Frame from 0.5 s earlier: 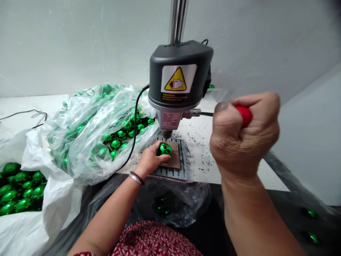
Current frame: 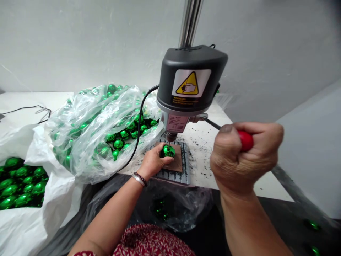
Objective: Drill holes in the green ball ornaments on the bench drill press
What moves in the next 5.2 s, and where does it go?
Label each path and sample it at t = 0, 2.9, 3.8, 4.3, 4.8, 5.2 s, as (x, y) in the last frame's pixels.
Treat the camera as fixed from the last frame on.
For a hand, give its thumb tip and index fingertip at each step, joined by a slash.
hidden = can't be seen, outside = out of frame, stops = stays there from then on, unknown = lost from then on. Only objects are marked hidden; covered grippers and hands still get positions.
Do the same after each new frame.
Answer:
drill press lever with red knob: (244, 140) (263, 76) (258, 75) stops
green ball ornament: hidden (118, 135) (152, 158) (158, 150) (163, 151) (167, 152)
left hand: (172, 159)/(168, 146) (122, 140)/(119, 133) (154, 158)/(150, 150) (163, 154)/(157, 144) unknown
right hand: (223, 130)/(226, 134) (248, 68)/(251, 81) (238, 66)/(242, 79) (234, 64)/(245, 77) (236, 62)/(249, 77) (235, 63)/(245, 77)

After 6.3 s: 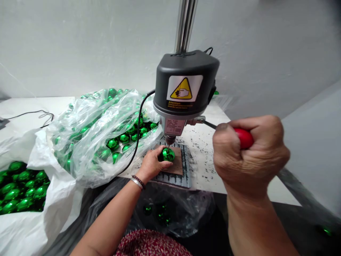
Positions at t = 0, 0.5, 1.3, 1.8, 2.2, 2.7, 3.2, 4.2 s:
drill press lever with red knob: (243, 138) (229, 155) (252, 94) (254, 96) (253, 94) (251, 95) (256, 97) (253, 119)
green ball ornament: (168, 155) (167, 156) (151, 185) hidden hidden hidden hidden hidden
green ball ornament: hidden hidden hidden hidden (110, 143) (152, 154) (162, 151) (168, 155)
left hand: (171, 164)/(168, 149) (171, 164)/(168, 150) (149, 192)/(151, 168) (116, 159)/(121, 154) (113, 141)/(116, 135) (151, 152)/(151, 143) (165, 157)/(161, 146) (172, 162)/(168, 149)
right hand: (225, 128)/(229, 133) (213, 145)/(215, 146) (233, 87)/(230, 94) (237, 91)/(229, 95) (242, 90)/(229, 88) (236, 85)/(236, 95) (242, 88)/(248, 96) (236, 107)/(237, 116)

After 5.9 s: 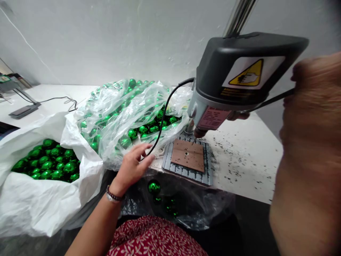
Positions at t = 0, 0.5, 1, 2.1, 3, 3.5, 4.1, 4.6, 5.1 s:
drill press lever with red knob: hidden outside outside (297, 67) (282, 65) (286, 71) (280, 129) (272, 150) (258, 161)
green ball ornament: hidden hidden (154, 135) (179, 149) (185, 147) (189, 150) stops
left hand: (151, 155)/(152, 146) (151, 141)/(147, 136) (154, 137)/(154, 128) (184, 145)/(178, 143) (190, 151)/(184, 140) (193, 157)/(191, 143) stops

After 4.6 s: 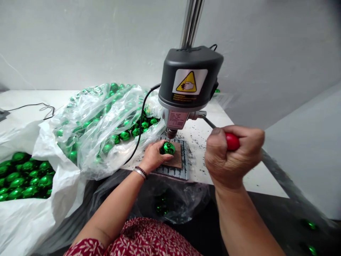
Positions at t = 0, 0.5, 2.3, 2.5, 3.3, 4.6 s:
drill press lever with red knob: (231, 142) (221, 152) hidden hidden (240, 68) (240, 68)
green ball ornament: (168, 149) (168, 149) (165, 199) (164, 202) (144, 197) (162, 171)
clear plastic bag: (166, 201) (166, 201) (166, 201) (166, 201) (160, 206) (166, 203)
left hand: (171, 156)/(168, 143) (171, 156)/(168, 143) (164, 208)/(170, 186) (165, 206)/(166, 202) (144, 194)/(144, 196) (161, 187)/(162, 162)
right hand: (216, 130)/(219, 134) (209, 140)/(212, 143) unknown

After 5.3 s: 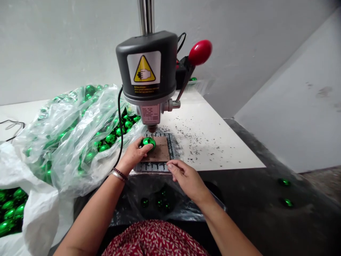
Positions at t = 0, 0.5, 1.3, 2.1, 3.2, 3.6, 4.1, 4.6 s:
drill press lever with red knob: (200, 53) (200, 53) hidden (217, 109) (217, 113) (223, 72) (226, 73) (226, 74)
green ball ornament: (148, 144) (153, 145) (153, 145) (154, 145) (154, 146) (146, 159) hidden hidden
left hand: (152, 145)/(151, 143) (158, 150)/(155, 142) (157, 151)/(155, 141) (158, 152)/(154, 139) (157, 152)/(154, 141) (149, 167)/(148, 152) (106, 142)/(111, 137) (115, 139)/(112, 132)

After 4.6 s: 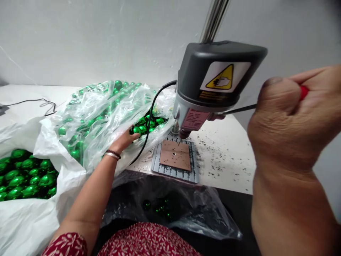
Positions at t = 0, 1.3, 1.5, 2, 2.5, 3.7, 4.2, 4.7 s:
drill press lever with red knob: (303, 92) (298, 94) (299, 93) (301, 93) (302, 95) (248, 157) (298, 82) (300, 86)
green ball ornament: (135, 131) (163, 145) (167, 144) (172, 144) (175, 149) (175, 150) (173, 168) hidden
left hand: (139, 134)/(135, 127) (168, 146)/(165, 140) (171, 144)/(167, 139) (176, 147)/(173, 139) (178, 156)/(175, 142) (179, 157)/(174, 144) (175, 179)/(174, 159) (127, 143)/(129, 138)
right hand: (289, 76)/(269, 93) (272, 80)/(267, 91) (278, 79)/(268, 91) (280, 76)/(281, 92) (280, 78)/(286, 94) (233, 143)/(238, 147) (270, 70)/(265, 84) (278, 73)/(268, 92)

